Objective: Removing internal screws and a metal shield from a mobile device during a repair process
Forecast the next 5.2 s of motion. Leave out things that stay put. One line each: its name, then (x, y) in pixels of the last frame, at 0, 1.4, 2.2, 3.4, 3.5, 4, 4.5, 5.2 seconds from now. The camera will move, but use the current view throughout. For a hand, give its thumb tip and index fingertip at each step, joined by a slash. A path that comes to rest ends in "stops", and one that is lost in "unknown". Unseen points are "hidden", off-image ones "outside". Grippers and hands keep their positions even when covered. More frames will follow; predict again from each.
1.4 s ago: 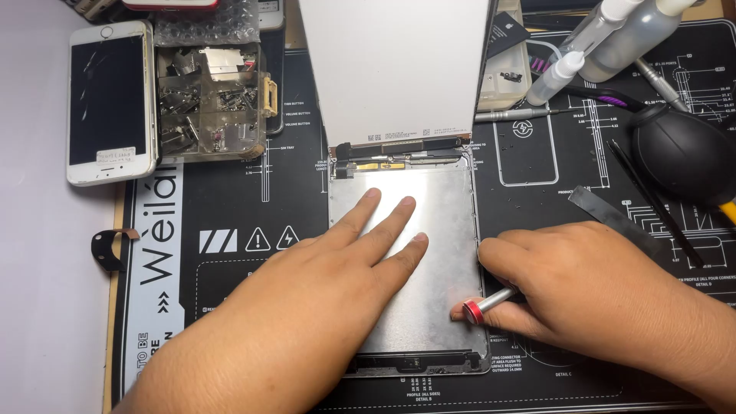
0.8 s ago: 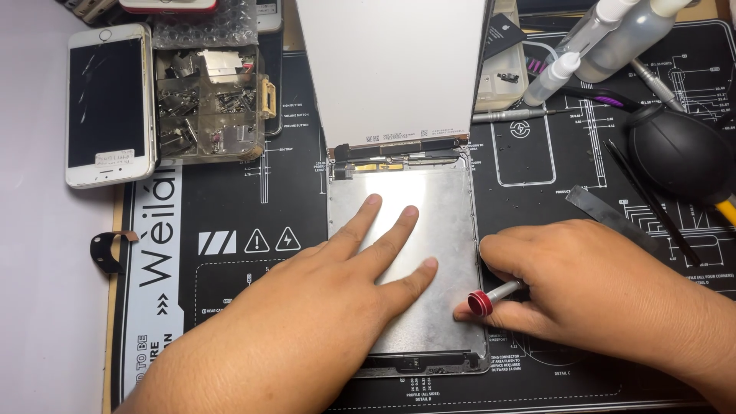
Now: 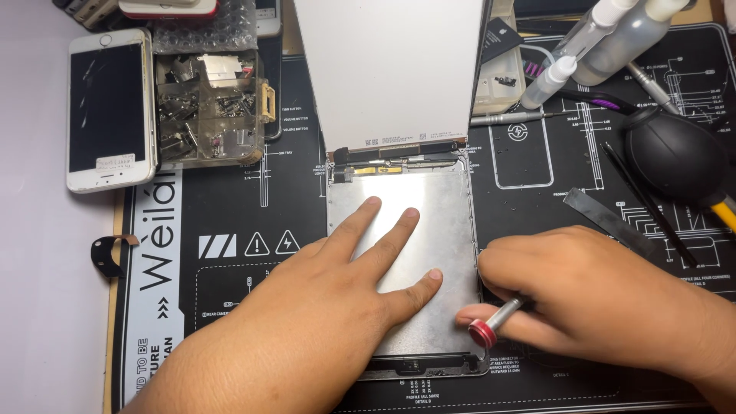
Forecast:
silver precision screwdriver with red cap: (507, 312) (633, 99) (621, 99) (582, 139) (581, 140) (585, 134) (573, 138) (567, 143)
left hand: (368, 335)/(442, 275) (356, 364)/(443, 273) (360, 362)/(443, 273) (354, 374)/(442, 273) (356, 371)/(443, 272) (357, 364)/(443, 272) (359, 361)/(440, 271) (342, 365)/(438, 269)
right hand: (465, 322)/(518, 303) (615, 89)/(725, 27) (611, 86)/(702, 33) (563, 124)/(640, 67) (565, 125)/(638, 66) (583, 109)/(632, 57) (568, 117)/(618, 61) (556, 125)/(612, 70)

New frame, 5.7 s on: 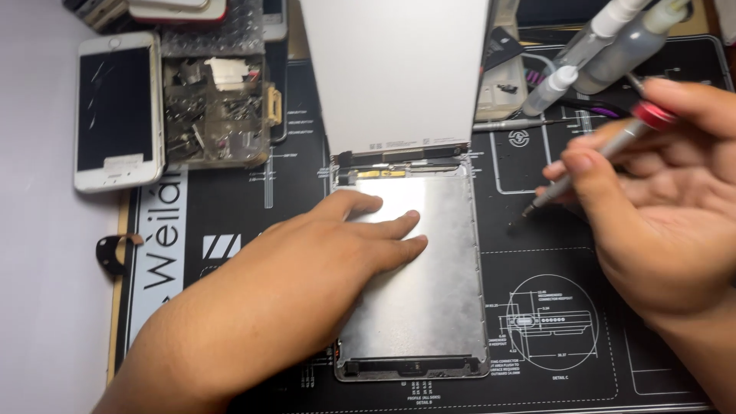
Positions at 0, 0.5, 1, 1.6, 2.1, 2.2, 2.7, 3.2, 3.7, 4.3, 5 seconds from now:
silver precision screwdriver with red cap: (592, 161) (575, 345) (414, 359) (404, 350) (393, 343) (380, 348) (350, 374) (332, 373) (345, 360) (330, 365) (333, 364)
left hand: (325, 277)/(426, 244) (327, 275)/(395, 265) (347, 284)/(412, 256) (354, 275)/(425, 240) (348, 282)/(418, 261) (346, 279)/(422, 253) (344, 281)/(427, 245) (361, 279)/(421, 253) (379, 291)/(422, 253) (370, 281)/(422, 247) (373, 280)/(419, 252)
right hand: (576, 145)/(649, 93) (567, 363)/(562, 326) (403, 370)/(417, 366) (430, 354)/(398, 346) (401, 350)/(395, 331) (387, 356)/(394, 337) (356, 384)/(354, 386) (361, 383)/(336, 373) (351, 370)/(364, 355) (354, 373)/(328, 366) (338, 368)/(336, 359)

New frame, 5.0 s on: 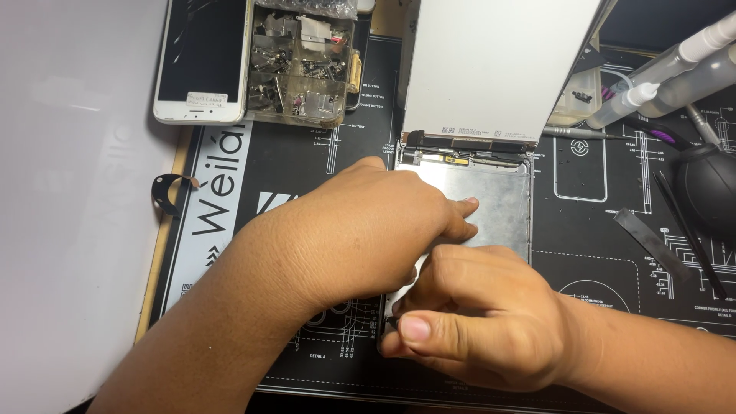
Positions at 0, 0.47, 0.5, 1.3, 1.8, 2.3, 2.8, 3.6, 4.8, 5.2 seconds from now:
silver precision screwdriver with red cap: (397, 325) (408, 341) (407, 340) (414, 327) (416, 338) (432, 348) (436, 337) (461, 314) (462, 329) (492, 333)
left hand: (432, 253)/(471, 235) (404, 251)/(471, 234) (396, 249)/(473, 231) (436, 262)/(465, 254) (423, 283)/(460, 249) (414, 272)/(455, 252) (405, 253)/(454, 250) (416, 249)/(447, 258) (392, 302)/(365, 271) (412, 302)/(360, 268)
right hand: (398, 331)/(406, 319) (423, 364)/(404, 334) (417, 362)/(400, 332) (412, 343)/(420, 318) (438, 357)/(425, 333) (454, 370)/(423, 327) (455, 346)/(430, 334) (460, 317)/(500, 291) (455, 337)/(500, 333) (487, 340)/(461, 308)

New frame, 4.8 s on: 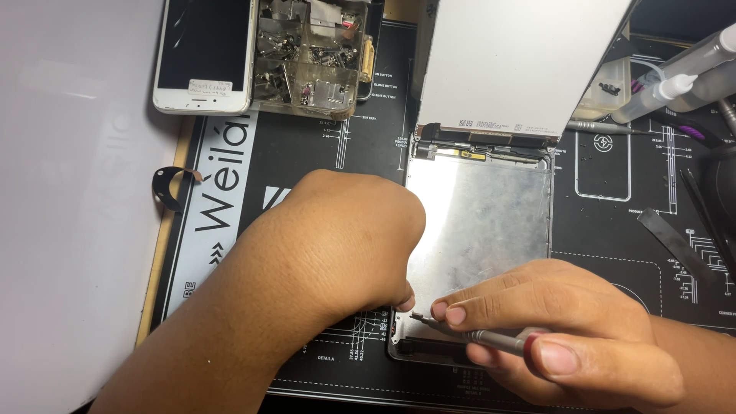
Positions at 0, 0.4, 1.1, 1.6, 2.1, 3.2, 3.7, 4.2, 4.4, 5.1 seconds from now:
silver precision screwdriver with red cap: (485, 337) (516, 340) (596, 227) (613, 208) (516, 336) (518, 344) (558, 271) (592, 225) (630, 199) (552, 278)
left hand: (405, 302)/(377, 269) (427, 303)/(371, 266) (436, 279)/(370, 268) (424, 322)/(365, 267) (411, 311)/(369, 256) (418, 319)/(371, 265) (423, 310)/(372, 261) (400, 313)/(359, 274) (411, 299)/(355, 281) (408, 273)/(356, 282)
right hand: (476, 343)/(531, 344) (509, 347)/(482, 313) (607, 238)/outside (618, 219)/outside (511, 345)/(496, 315) (519, 355)/(492, 322) (562, 281)/(671, 223) (606, 229)/outside (630, 220)/outside (562, 282)/(631, 239)

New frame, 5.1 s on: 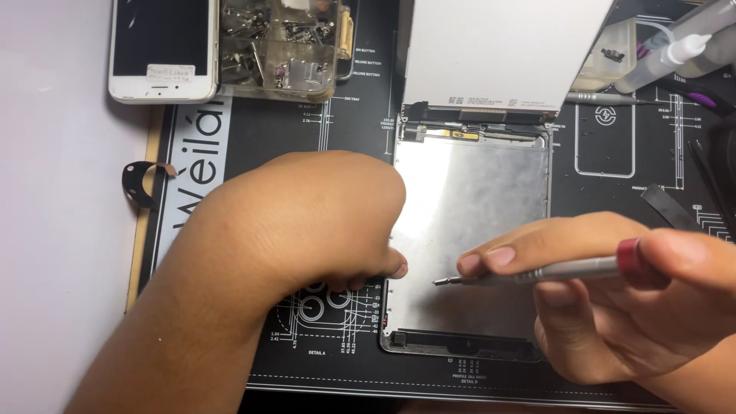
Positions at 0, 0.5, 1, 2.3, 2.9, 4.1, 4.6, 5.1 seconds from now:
silver precision screwdriver with red cap: (546, 273) (472, 303) (460, 306) (461, 299) (465, 297) (481, 280) (482, 288) (496, 295)
left hand: (395, 269)/(339, 281) (394, 265)/(355, 250) (394, 267)/(356, 252) (400, 265)/(357, 248) (395, 259)/(356, 254) (400, 264)/(355, 252) (399, 267)/(356, 250) (398, 269)/(351, 254)
right hand: (558, 275)/(633, 229) (520, 316)/(446, 296) (469, 310)/(454, 293) (471, 300)/(521, 298) (477, 297)/(526, 293) (549, 276)/(461, 275) (547, 293)/(455, 284) (543, 294)/(466, 291)

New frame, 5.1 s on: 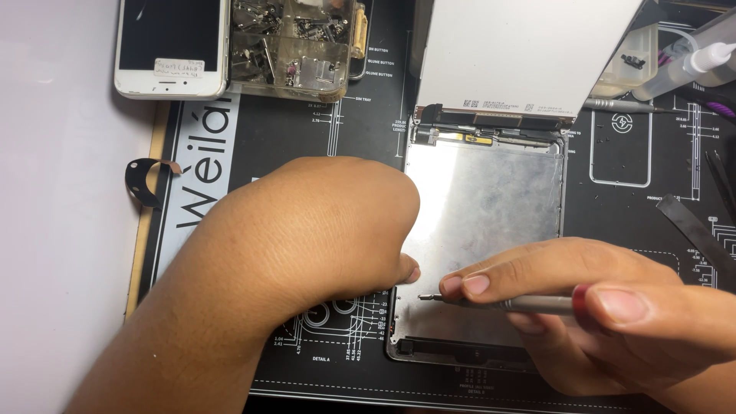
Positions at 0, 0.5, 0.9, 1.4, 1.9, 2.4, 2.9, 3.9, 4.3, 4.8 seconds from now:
silver precision screwdriver with red cap: (514, 304) (580, 259) (575, 252) (691, 253) (565, 287) (648, 359) (500, 411) (417, 386) (419, 384) (411, 379)
left hand: (410, 273)/(362, 256) (386, 266)/(411, 245) (427, 265)/(410, 265) (336, 224)/(331, 247) (349, 251)/(332, 250) (335, 226)/(333, 252) (348, 232)/(351, 251) (340, 252)/(362, 267) (361, 284)/(389, 272) (388, 338)/(373, 318)
right hand: (564, 304)/(482, 297) (586, 272)/outside (580, 257)/outside (710, 259)/(643, 230) (586, 300)/(549, 284) (651, 399)/(632, 369) outside outside (499, 391)/outside (486, 378)/(425, 396)

